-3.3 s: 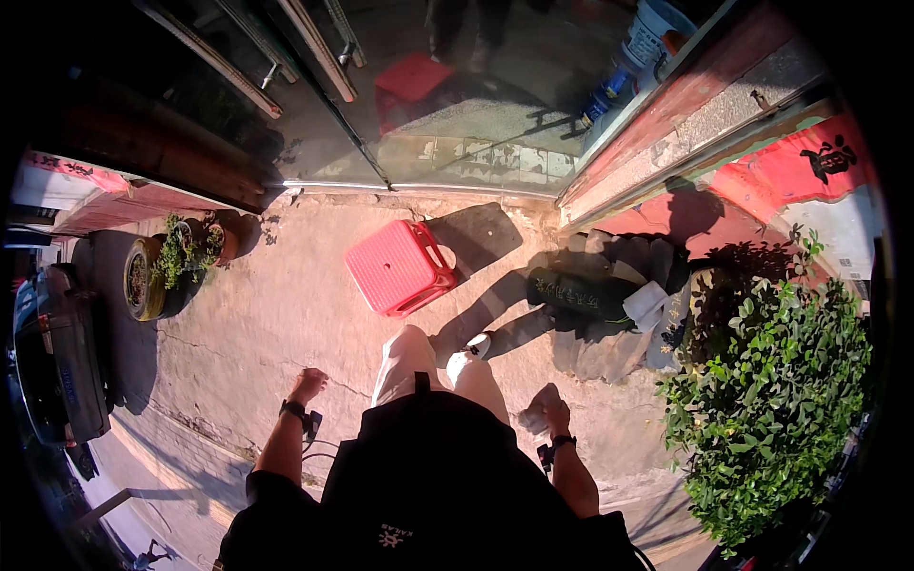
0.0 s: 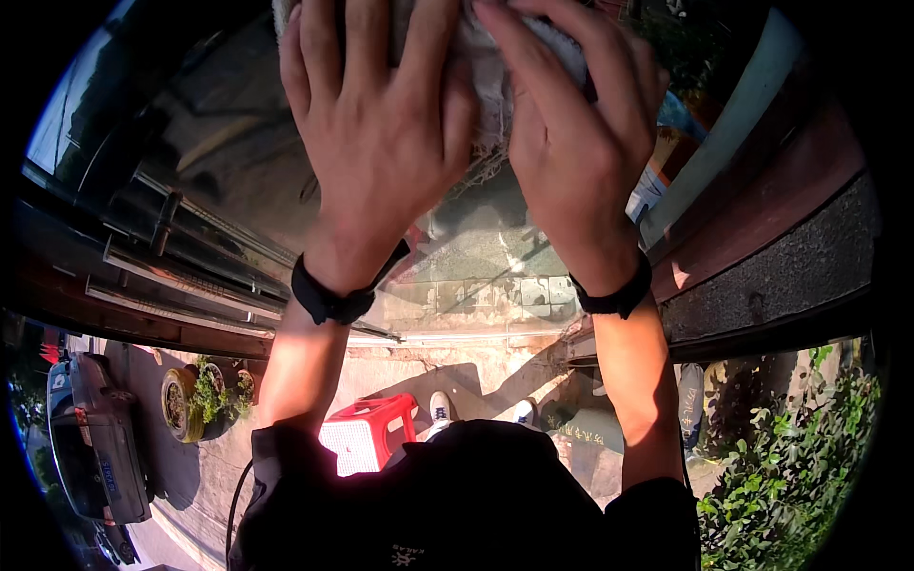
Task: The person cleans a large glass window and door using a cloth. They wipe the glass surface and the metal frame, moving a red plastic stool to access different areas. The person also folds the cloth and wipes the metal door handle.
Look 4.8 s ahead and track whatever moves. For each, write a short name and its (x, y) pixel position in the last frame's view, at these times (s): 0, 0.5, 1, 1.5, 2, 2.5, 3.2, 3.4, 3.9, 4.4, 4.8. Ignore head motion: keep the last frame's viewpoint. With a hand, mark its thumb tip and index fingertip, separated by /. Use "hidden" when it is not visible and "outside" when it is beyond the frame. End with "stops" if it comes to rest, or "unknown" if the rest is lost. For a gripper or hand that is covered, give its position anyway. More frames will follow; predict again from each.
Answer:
frayed grey towel: (483, 64) (526, 220) (553, 207) (583, 193) (615, 178) (162, 150) (106, 209) (114, 226) (191, 164) (214, 227) (215, 231)
left hand: (452, 56)/outside (542, 254)/(561, 216) (700, 101)/(725, 52) (771, 144)/(818, 100) (594, 239)/(623, 184) (200, 158)/(161, 134) (131, 241)/(116, 221) (162, 269)/(141, 253) (187, 276)/(153, 256) (184, 281)/(182, 258) (204, 270)/(198, 248)
right hand: (522, 73)/(498, 28) (558, 267)/(570, 235) (699, 163)/(735, 122) (729, 161)/(786, 121) unknown

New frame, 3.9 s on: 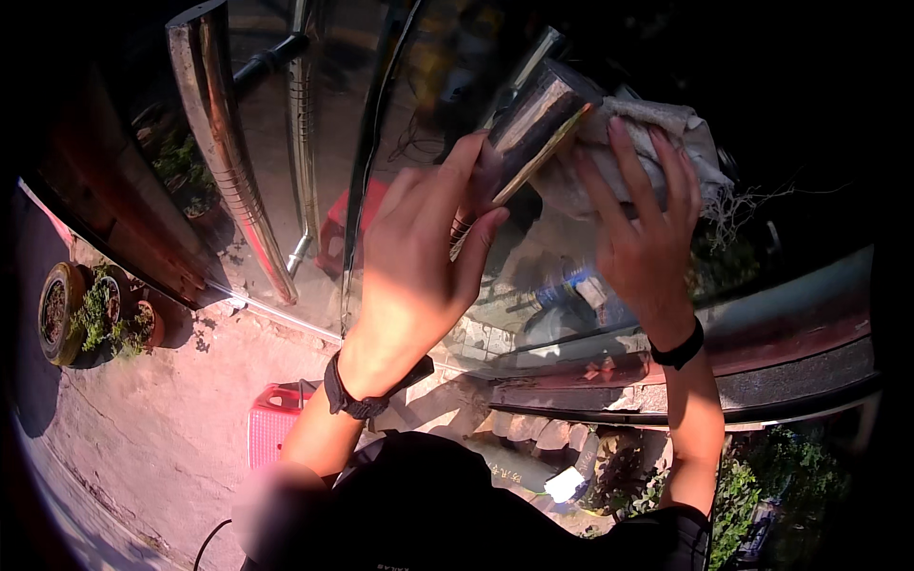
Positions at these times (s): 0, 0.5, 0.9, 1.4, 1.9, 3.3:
frayed grey towel: (646, 154) (536, 185) (482, 169) (410, 209) (417, 211) (594, 215)
left hand: (492, 214)/(482, 137) (441, 202)/(444, 163) (438, 202)/(455, 170) (392, 240)/(401, 210) (410, 241)/(417, 214) (583, 249)/(596, 232)
right hand: (621, 195)/(581, 154) (475, 216)/(472, 192) (499, 250)/(500, 216) (454, 268)/(453, 241) (452, 281)/(454, 248) (606, 260)/(602, 244)

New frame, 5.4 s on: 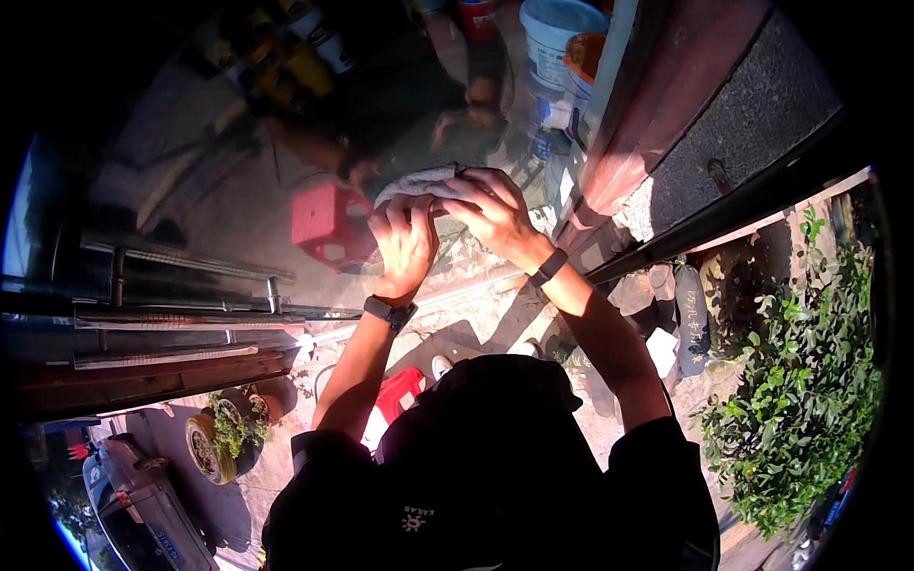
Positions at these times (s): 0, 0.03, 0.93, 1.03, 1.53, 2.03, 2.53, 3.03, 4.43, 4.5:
frayed grey towel: (431, 186) (422, 165) outside (577, 3) (499, 189) (500, 307) (656, 341) (654, 350) stops
folded white cloth: (661, 351) (661, 351) (661, 351) (661, 351) (661, 351) (655, 346) (629, 423) (624, 420) (561, 114) (590, 86)
left hand: (422, 206)/(426, 186) (419, 190)/(423, 168) outside (572, 9)/outside (472, 209)/(503, 194) (476, 308)/(482, 299) (638, 346)/(649, 332) (636, 382)/(641, 366) (490, 140)/(489, 62) (522, 127)/(526, 38)
right hand: (458, 204)/(448, 193) (456, 188)/(447, 177) outside (607, 41)/(611, 6) (491, 229)/(504, 206) (649, 353)/(668, 361) (630, 432)/(627, 436) (624, 435)/(626, 430) (613, 134)/(656, 99) (647, 116)/(681, 92)

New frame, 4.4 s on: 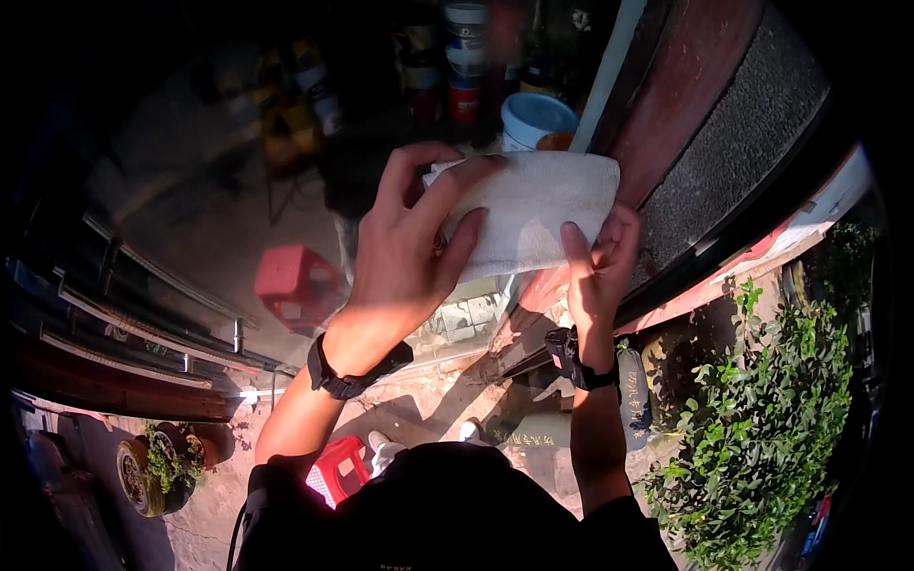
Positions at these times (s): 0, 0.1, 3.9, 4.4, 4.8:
folded white cloth: (526, 211) (543, 189) hidden (215, 319) (207, 319)
left hand: (473, 227)/(484, 170) (498, 220)/(514, 159) unknown
right hand: (562, 228)/(599, 201) (590, 215)/(620, 195) unknown

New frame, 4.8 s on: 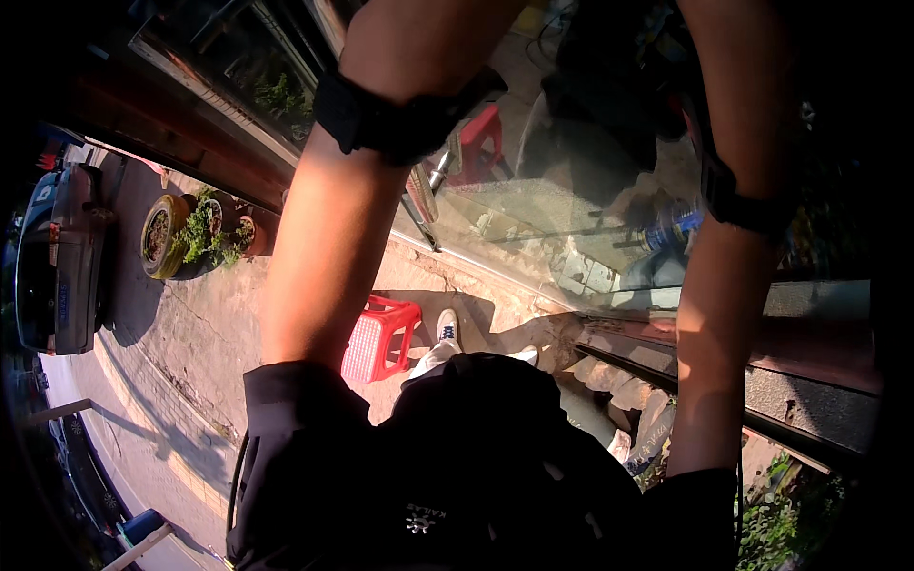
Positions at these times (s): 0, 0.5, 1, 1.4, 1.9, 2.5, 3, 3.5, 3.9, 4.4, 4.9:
folded white cloth: (500, 161) (486, 156) (415, 78) (401, 63) (396, 48) (399, 99) hidden outside outside (367, 281) (416, 304)

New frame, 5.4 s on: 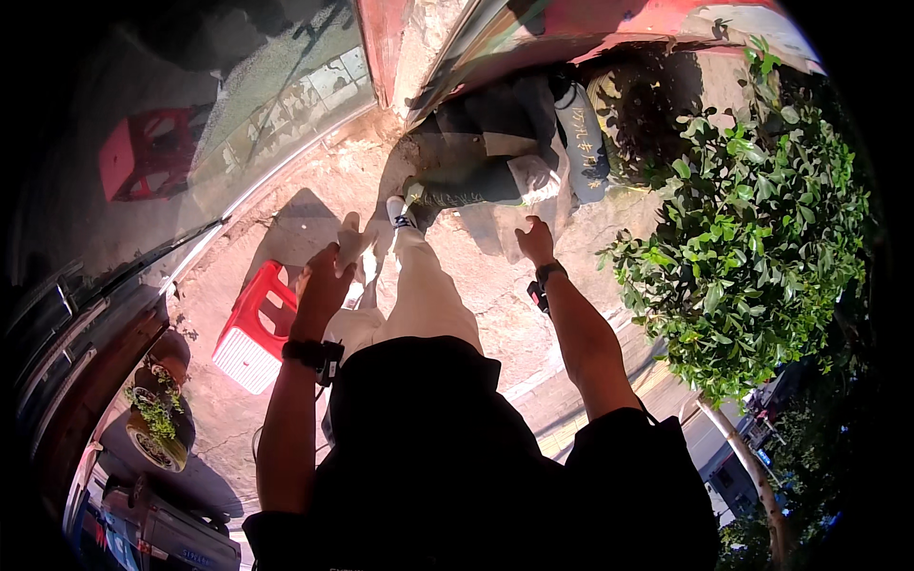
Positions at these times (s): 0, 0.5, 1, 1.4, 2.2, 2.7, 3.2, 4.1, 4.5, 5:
frayed grey towel: (533, 178) (533, 168) (529, 177) (330, 229) (260, 154) (138, 109) (62, 302) (168, 134) (89, 282) (284, 54)
folded white cloth: (351, 247) (345, 333) (348, 292) (321, 239) (273, 262) (255, 334) (218, 375) (219, 338) (212, 407) (220, 343)
left hand: (350, 266)/(337, 254) (347, 339)/(336, 333) (349, 306)/(337, 300) (337, 266)/(323, 247) (270, 278)/(268, 257) (253, 339)/(249, 331) (209, 380)/(203, 377) (205, 347)/(200, 346) (198, 412)/(198, 410) (209, 352)/(203, 347)
right hand: (514, 231)/(528, 217) (523, 188)/(546, 165) (542, 177)/(543, 169) (373, 213)/(358, 204) (302, 139)/(325, 110) (159, 89)/(181, 44) (84, 300)/(66, 309) (191, 124)/(200, 96) (112, 281)/(94, 287) (295, 28)/(306, 15)

